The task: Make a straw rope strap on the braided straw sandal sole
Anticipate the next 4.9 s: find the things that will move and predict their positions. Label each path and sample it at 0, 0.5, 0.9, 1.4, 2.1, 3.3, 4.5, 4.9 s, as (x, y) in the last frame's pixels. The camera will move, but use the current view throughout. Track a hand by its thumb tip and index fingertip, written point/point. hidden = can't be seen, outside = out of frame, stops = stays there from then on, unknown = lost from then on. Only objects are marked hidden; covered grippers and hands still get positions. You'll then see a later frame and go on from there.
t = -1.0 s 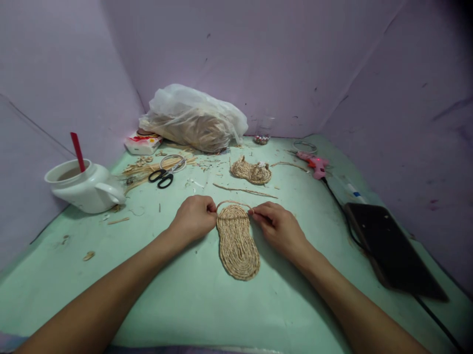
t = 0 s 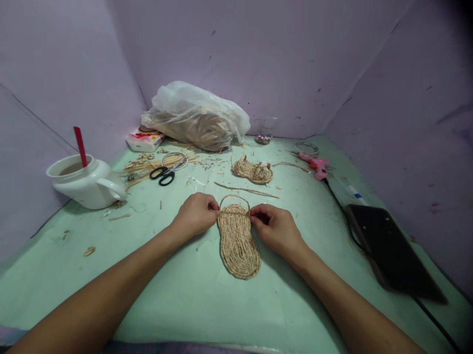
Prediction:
large braided straw sandal sole: (238, 243) (238, 243) (238, 243) (239, 243) (244, 240) (234, 241) (229, 235) (229, 235)
straw rope strap piece: (235, 195) (235, 193) (235, 192) (236, 191) (242, 186) (240, 182) (237, 187) (236, 191)
left hand: (218, 214)/(218, 215) (216, 214)/(219, 217) (220, 214)/(220, 214) (222, 216)/(221, 214) (230, 211)/(225, 211) (237, 209)/(228, 209) (219, 214)/(218, 212) (216, 208)/(217, 211)
right hand: (254, 218)/(247, 216) (254, 220)/(247, 217) (255, 220)/(248, 218) (256, 220)/(248, 218) (255, 213)/(257, 208) (253, 215)/(254, 209) (256, 214)/(252, 211) (257, 218)/(252, 216)

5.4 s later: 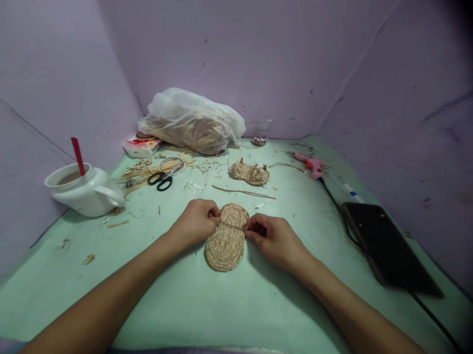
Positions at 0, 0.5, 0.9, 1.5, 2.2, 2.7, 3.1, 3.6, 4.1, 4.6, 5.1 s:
straw rope strap piece: (233, 225) (232, 224) (232, 224) (232, 223) (233, 223) (233, 222) (233, 218) (236, 198) (235, 193) (237, 197) (236, 197)
left hand: (219, 221)/(220, 223) (220, 225)/(221, 223) (214, 222)/(218, 222) (214, 223)/(217, 226) (215, 224)/(217, 226) (214, 224)/(217, 227) (214, 221)/(216, 223) (217, 211)/(220, 213) (217, 214)/(218, 216) stops
right hand: (248, 232)/(245, 233) (249, 231)/(245, 231) (250, 231)/(245, 231) (249, 231)/(246, 231) (249, 232)/(245, 231) (249, 231)/(244, 230) (251, 227)/(246, 228) (252, 218)/(249, 219) (251, 218)/(247, 218) (254, 221)/(248, 220) (255, 222)/(248, 221)

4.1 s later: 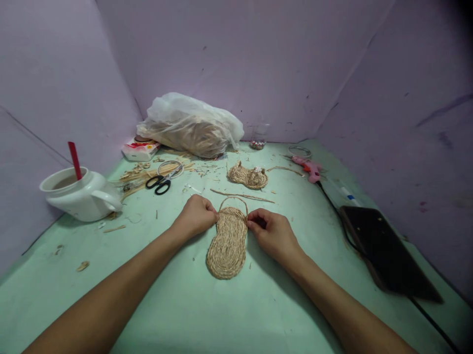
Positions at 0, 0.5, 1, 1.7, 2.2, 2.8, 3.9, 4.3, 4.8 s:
large braided straw sandal sole: (228, 244) (228, 244) (228, 244) (228, 244) (228, 244) (228, 244) (239, 249) (251, 247) (243, 240)
straw rope strap piece: (234, 197) (235, 201) (234, 201) (235, 202) (232, 202) (234, 207) (234, 206) (234, 194) (237, 200)
left hand: (216, 219)/(216, 220) (216, 222)/(217, 223) (215, 221)/(217, 223) (215, 221)/(217, 224) (208, 219)/(212, 222) (209, 221)/(214, 225) (201, 201)/(202, 199) (206, 203)/(205, 202) (210, 207)/(210, 208)
right hand: (250, 222)/(246, 222) (252, 225)/(246, 224) (253, 226)/(246, 225) (255, 228)/(247, 223) (255, 228)/(247, 223) (251, 224)/(251, 226) (250, 241)/(242, 232) (253, 243)/(256, 237) (251, 236)/(251, 242)

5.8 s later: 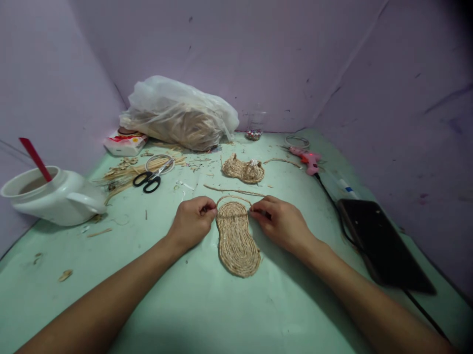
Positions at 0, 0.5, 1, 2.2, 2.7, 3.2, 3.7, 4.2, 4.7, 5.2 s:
straw rope strap piece: (234, 196) (234, 193) (233, 194) (233, 193) (233, 196) (233, 195) (233, 195) (233, 195) (233, 196) (238, 205)
right hand: (254, 213)/(248, 213) (251, 217)/(244, 214) (251, 216)/(245, 214) (251, 217)/(245, 215) (251, 217)/(245, 215) (251, 217)/(245, 215) (251, 217)/(245, 215) (252, 219)/(245, 216) (251, 220)/(244, 215) (260, 217)/(263, 217)

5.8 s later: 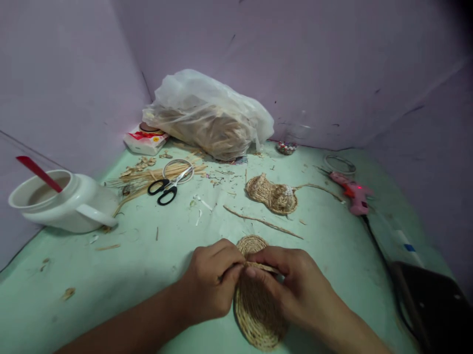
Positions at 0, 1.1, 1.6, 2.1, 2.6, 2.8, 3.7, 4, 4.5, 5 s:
large braided straw sandal sole: (258, 295) (255, 303) (262, 323) (263, 326) (262, 323) (267, 322) (263, 324) (265, 326) stops
straw rope strap piece: (266, 267) (295, 256) (315, 260) (316, 266) (334, 293) (291, 255) (302, 279) (282, 282) (278, 276) (275, 274)
left hand: (237, 267)/(245, 274) (257, 258)/(251, 256) (251, 274)/(250, 274) (248, 278)/(251, 278) (250, 274)/(251, 270) (251, 277)/(252, 272) (252, 280)/(252, 275) (257, 277)/(253, 272) (257, 279)/(253, 278) (247, 271)/(251, 284)
right hand: (250, 270)/(245, 277) (272, 248)/(268, 226) (260, 277)/(254, 242) (259, 281)/(251, 247) (257, 278)/(253, 244) (274, 252)/(267, 237) (266, 282)/(260, 292) (265, 275)/(258, 265) (264, 278)/(256, 271) (262, 278)/(254, 272)

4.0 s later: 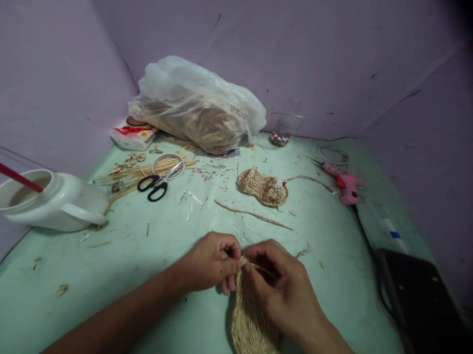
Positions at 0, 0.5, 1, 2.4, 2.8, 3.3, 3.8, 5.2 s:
large braided straw sandal sole: (252, 313) (253, 313) (254, 314) (258, 322) (259, 324) (260, 325) (264, 324) (273, 311)
straw rope strap piece: (268, 272) (264, 267) (261, 265) (261, 264) (260, 266) (258, 264) (255, 259) (287, 257)
left hand: (244, 269)/(240, 264) (244, 271)/(240, 270) (235, 263)/(238, 275) (233, 263)/(238, 270) (232, 263)/(235, 268) (232, 260)/(237, 259) (233, 262)/(235, 269) (254, 266)/(253, 264)
right hand: (252, 267)/(245, 258) (250, 270)/(243, 263) (249, 269)/(241, 264) (252, 273)/(242, 261) (253, 273)/(243, 264) (252, 266)/(241, 259) (254, 266)/(242, 255) (279, 280)/(284, 257)

